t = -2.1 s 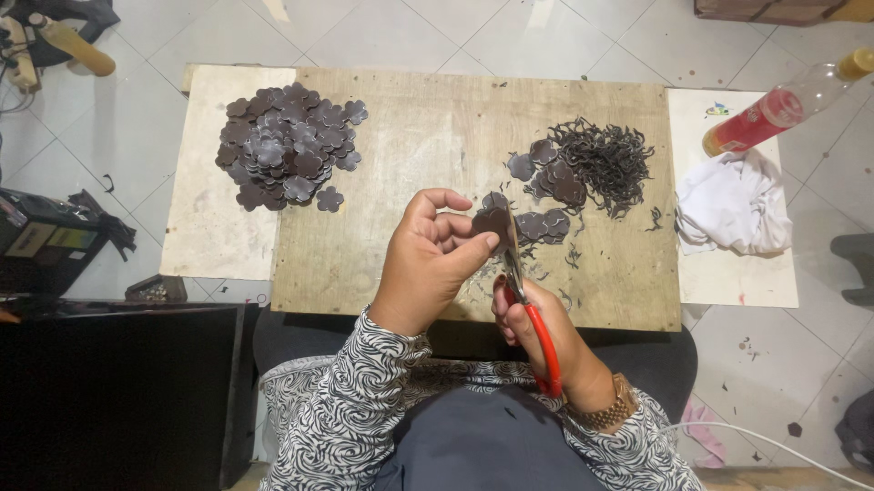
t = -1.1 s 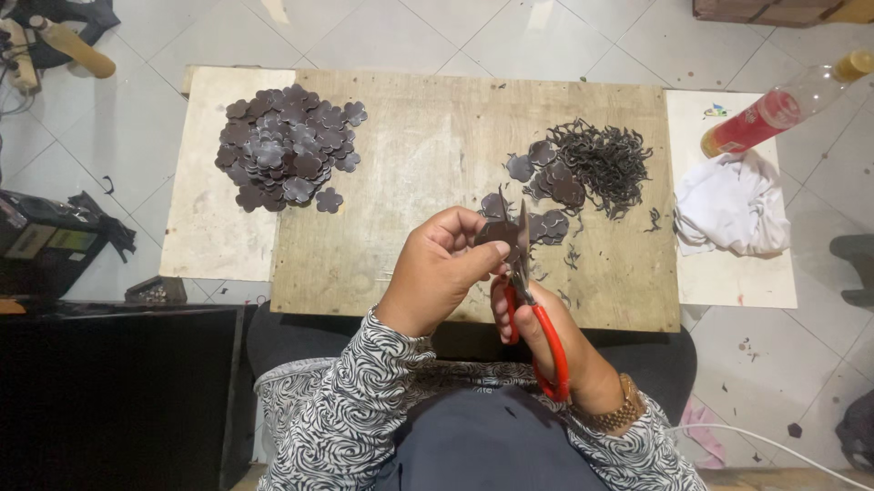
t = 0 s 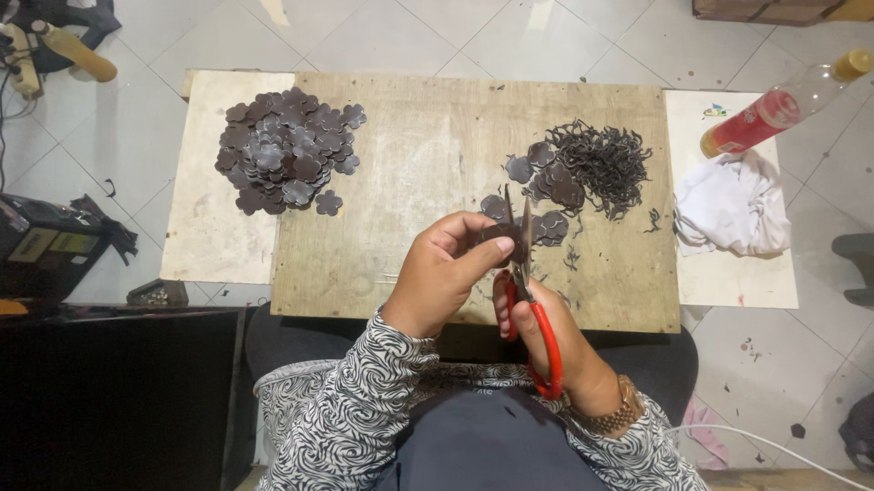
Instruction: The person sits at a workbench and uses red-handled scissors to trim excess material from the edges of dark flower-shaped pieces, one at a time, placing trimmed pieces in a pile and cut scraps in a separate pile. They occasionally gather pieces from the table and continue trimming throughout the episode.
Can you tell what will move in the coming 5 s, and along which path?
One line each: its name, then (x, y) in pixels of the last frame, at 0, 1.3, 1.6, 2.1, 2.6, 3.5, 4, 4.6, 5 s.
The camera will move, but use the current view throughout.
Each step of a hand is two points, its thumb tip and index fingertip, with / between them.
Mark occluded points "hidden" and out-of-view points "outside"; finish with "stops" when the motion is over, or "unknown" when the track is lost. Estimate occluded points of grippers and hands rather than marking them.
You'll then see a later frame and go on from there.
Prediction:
dark flower-shaped piece: (503, 243) (495, 244) (487, 241) (485, 241) (482, 239) (474, 240) stops
left hand: (503, 243)/(505, 236) (498, 239)/(501, 235) (491, 239)/(492, 236) (492, 240)/(489, 252) (491, 239)/(489, 248) (483, 240)/(483, 248) (477, 235)/(479, 241) stops
right hand: (520, 305)/(495, 309) (514, 300)/(502, 314) (515, 302)/(502, 312) (511, 305)/(489, 303) (508, 305)/(489, 307) (505, 303)/(500, 322) stops

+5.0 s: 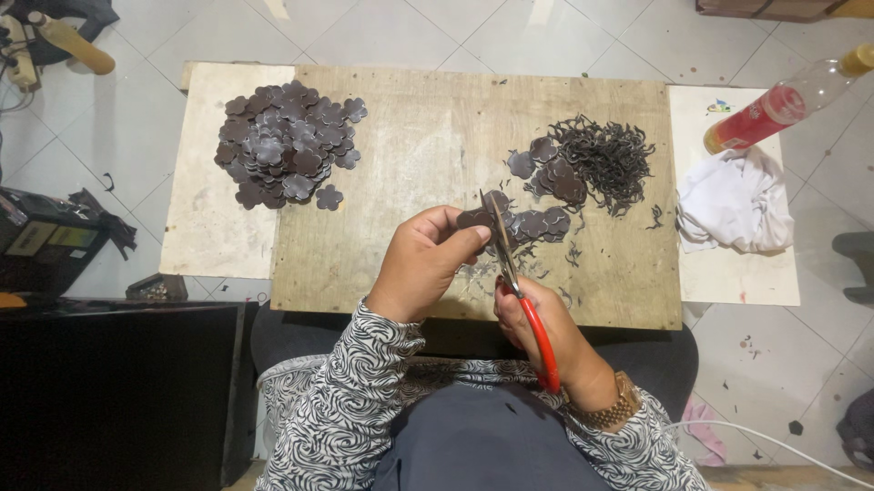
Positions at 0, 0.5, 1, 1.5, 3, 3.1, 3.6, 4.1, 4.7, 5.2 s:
dark flower-shaped piece: (475, 226) (474, 224) (479, 227) (477, 225) (483, 231) (481, 232) (483, 232) (491, 241) (499, 247) (496, 252)
left hand: (482, 231)/(482, 233) (481, 234)/(480, 220) (486, 237)/(479, 222) (479, 234)/(470, 214) (480, 236)/(465, 217) (480, 239)/(465, 218) (481, 237)/(472, 225) (490, 245)/(487, 245) stops
right hand: (505, 296)/(500, 312) (503, 295)/(501, 313) (508, 299)/(506, 317) (505, 296)/(502, 315) (501, 304)/(499, 318) (503, 307)/(495, 316) (506, 307)/(497, 317) (520, 308)/(491, 318) (523, 304)/(484, 302) (516, 297)/(492, 310)

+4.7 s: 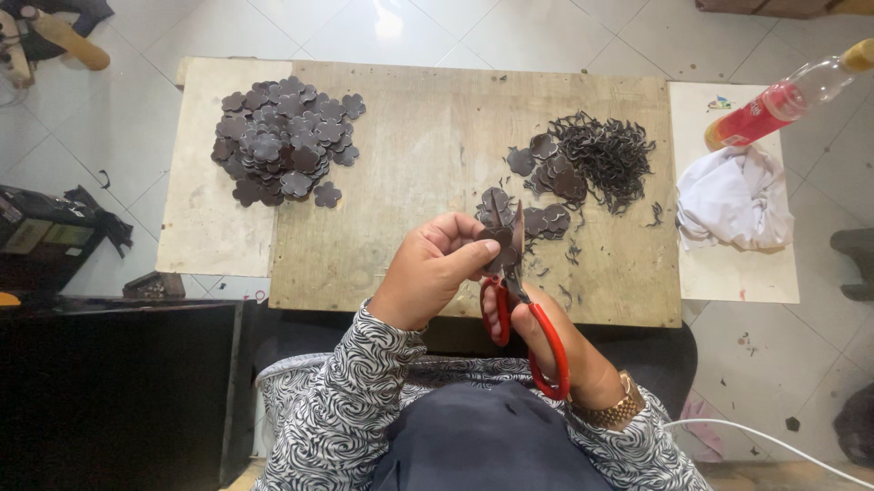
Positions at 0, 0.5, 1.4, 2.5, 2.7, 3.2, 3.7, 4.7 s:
dark flower-shaped piece: (497, 247) (494, 252) (491, 249) (471, 241) (472, 244) (474, 243) (474, 242) (465, 244)
left hand: (490, 243)/(492, 241) (487, 247)/(487, 245) (482, 244)/(482, 246) (467, 237)/(467, 243) stops
right hand: (522, 305)/(482, 302) (515, 297)/(490, 310) (510, 300)/(505, 319) (495, 310)/(485, 316) (500, 308)/(485, 314) (500, 305)/(491, 317) (497, 304)/(492, 316) (496, 300)/(499, 323)

